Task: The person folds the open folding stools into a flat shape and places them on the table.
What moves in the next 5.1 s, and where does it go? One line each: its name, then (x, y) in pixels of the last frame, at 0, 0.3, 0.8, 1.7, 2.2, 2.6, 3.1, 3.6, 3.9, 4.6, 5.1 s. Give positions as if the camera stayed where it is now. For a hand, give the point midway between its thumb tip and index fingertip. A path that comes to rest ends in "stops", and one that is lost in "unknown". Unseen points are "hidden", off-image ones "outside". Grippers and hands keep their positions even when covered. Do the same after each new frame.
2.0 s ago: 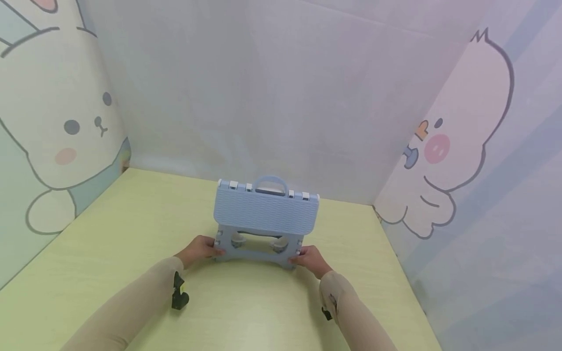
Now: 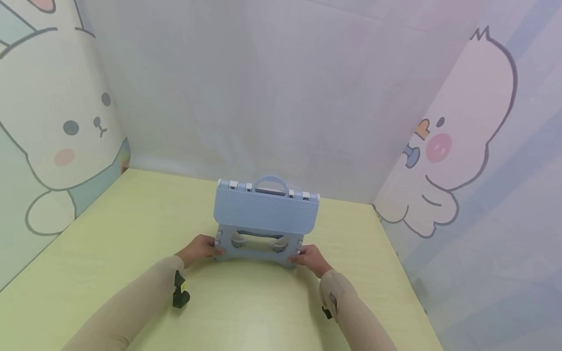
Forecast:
right hand: (290, 263) (290, 262) (289, 262) (290, 262) (290, 262) (289, 261) (289, 261) (290, 262) (290, 262) (290, 261) (299, 255)

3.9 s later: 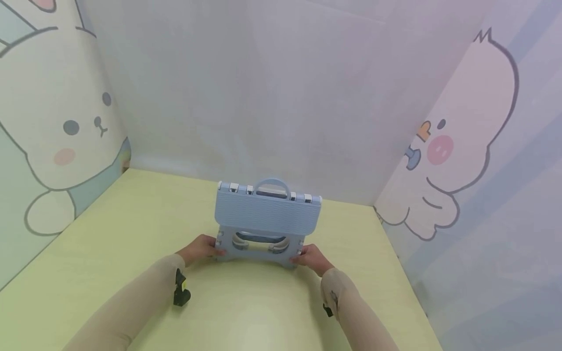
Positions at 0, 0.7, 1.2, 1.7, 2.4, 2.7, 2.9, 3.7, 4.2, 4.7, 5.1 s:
left hand: (222, 256) (222, 256) (213, 251) (216, 243) stops
right hand: (290, 264) (290, 263) (299, 257) (295, 254) stops

